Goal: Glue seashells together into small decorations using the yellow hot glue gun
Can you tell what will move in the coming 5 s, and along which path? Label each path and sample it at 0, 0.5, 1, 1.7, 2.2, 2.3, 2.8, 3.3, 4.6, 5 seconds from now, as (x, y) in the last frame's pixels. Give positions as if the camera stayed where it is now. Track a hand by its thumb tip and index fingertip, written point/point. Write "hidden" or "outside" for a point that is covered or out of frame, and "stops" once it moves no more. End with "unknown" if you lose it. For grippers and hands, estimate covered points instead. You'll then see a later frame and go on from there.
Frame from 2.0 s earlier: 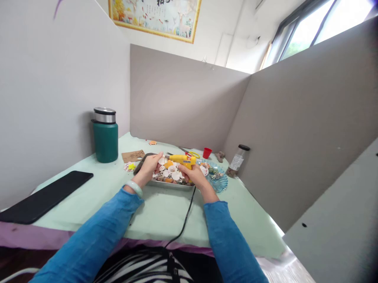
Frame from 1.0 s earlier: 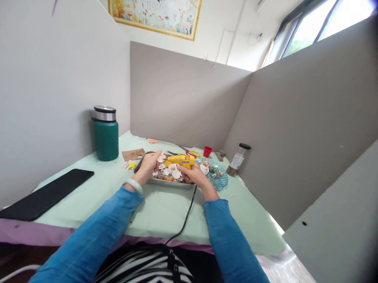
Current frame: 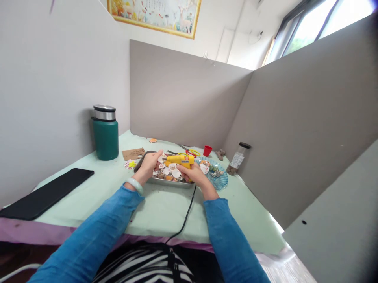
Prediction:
yellow hot glue gun: (184, 160) (184, 160) (185, 158) (185, 158) (186, 158) (186, 158) (186, 158) (185, 159) (191, 153) (191, 153)
red-speckled white seashell decoration: (162, 157) (161, 157) (162, 157) (161, 157) (162, 157) (161, 157) (162, 157) (159, 156) (171, 160) (173, 162)
left hand: (164, 151)/(156, 158) (163, 150)/(155, 158) (164, 151)/(156, 158) (162, 150)/(154, 158) (164, 151)/(157, 158) (163, 150)/(156, 159) (163, 151)/(157, 159) (160, 149)/(155, 158) (177, 163)/(174, 167) (179, 164)/(177, 169)
right hand: (176, 166)/(181, 172) (177, 165)/(183, 172) (178, 164)/(183, 171) (178, 164)/(183, 171) (178, 164)/(184, 171) (179, 164)/(183, 171) (179, 163)/(184, 171) (177, 165)/(183, 172) (180, 160)/(182, 158) (182, 160)/(183, 158)

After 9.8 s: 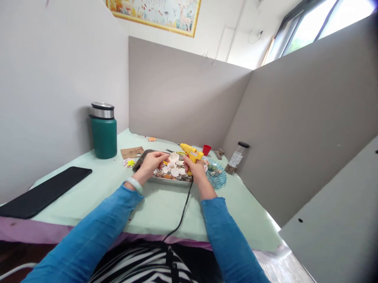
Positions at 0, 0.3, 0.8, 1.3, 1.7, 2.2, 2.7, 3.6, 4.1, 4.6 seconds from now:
yellow hot glue gun: (192, 153) (192, 153) (192, 153) (192, 153) (191, 153) (172, 169) (175, 171) stops
red-speckled white seashell decoration: (174, 157) (177, 162) (176, 158) (176, 161) (171, 157) (169, 150) (175, 157) (175, 160) (175, 158) (176, 162)
left hand: (171, 155)/(168, 159) (174, 161)/(171, 163) (173, 161)/(169, 160) (175, 167)/(176, 157) (172, 157)/(167, 159) (168, 153)/(165, 153) (175, 161)/(174, 154) (174, 157)/(172, 152) (173, 160)/(173, 149) (174, 161)/(173, 155)
right hand: (184, 156)/(185, 159) (182, 158)/(184, 160) (182, 159)/(183, 159) (182, 159)/(184, 158) (181, 157)/(182, 163) (173, 166)/(178, 164) (179, 158)/(180, 160) (178, 162)/(175, 162) (178, 163)/(175, 160) (180, 160)/(177, 162)

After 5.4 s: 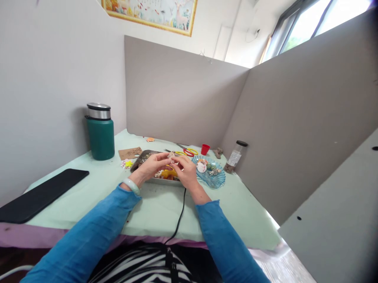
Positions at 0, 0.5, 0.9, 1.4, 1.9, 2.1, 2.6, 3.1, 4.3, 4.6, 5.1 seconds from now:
red-speckled white seashell decoration: (172, 158) (172, 161) (170, 163) (170, 163) (170, 163) (169, 166) (172, 161) (171, 161) (174, 161) stops
right hand: (172, 163)/(171, 160) (179, 159)/(179, 157) (177, 160)/(176, 161) (177, 161)/(175, 161) (176, 161)/(175, 162) (174, 162)/(173, 163) (178, 159)/(178, 159) (173, 163)/(171, 160) (178, 158)/(178, 157) (177, 159)/(176, 161) (178, 159)/(176, 161)

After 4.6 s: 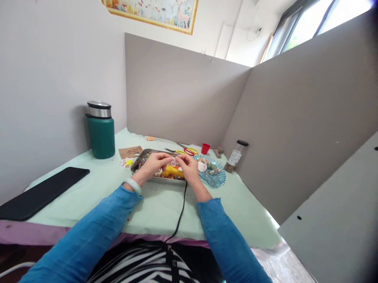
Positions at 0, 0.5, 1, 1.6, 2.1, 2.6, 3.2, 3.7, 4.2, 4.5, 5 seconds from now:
yellow hot glue gun: (172, 171) (172, 171) (172, 171) (172, 171) (172, 171) (172, 171) (171, 168) (177, 161) (175, 167) stops
red-speckled white seashell decoration: (174, 162) (174, 162) (175, 160) (196, 160) (202, 166) stops
left hand: (174, 159)/(173, 162) (175, 160)/(172, 162) (174, 159)/(171, 161) (167, 152)/(164, 156) (167, 152)/(165, 156) (166, 154)/(164, 156) (151, 152)/(152, 147) (150, 164)/(153, 164) (152, 165)/(154, 166) (154, 161)/(155, 162) (170, 158)/(168, 161)
right hand: (177, 158)/(176, 160) (178, 158)/(177, 160) (181, 156)/(180, 159) (201, 157)/(200, 160) (205, 166)/(204, 168) (203, 169)/(206, 167) (175, 173)/(175, 166) (178, 167)/(180, 160) (175, 173)/(177, 165) (176, 174)/(177, 167) (172, 156)/(169, 157)

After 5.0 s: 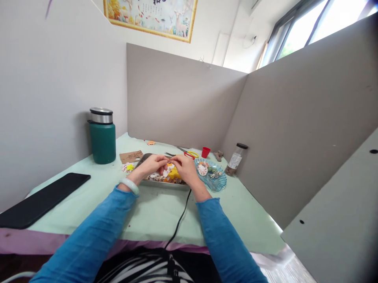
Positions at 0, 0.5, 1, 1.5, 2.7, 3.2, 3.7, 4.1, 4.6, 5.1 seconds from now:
yellow hot glue gun: (174, 171) (175, 172) (185, 155) (190, 154) (179, 160) stops
left hand: (171, 162)/(169, 166) (161, 163)/(160, 162) (163, 169)/(165, 172) (169, 169)/(172, 167) (166, 161)/(163, 160) (164, 160)/(163, 160) stops
right hand: (173, 161)/(170, 161) (177, 176)/(182, 169) (182, 159)/(181, 161) (185, 156)/(184, 159) (172, 167)/(176, 171) (172, 168)/(174, 172) unknown

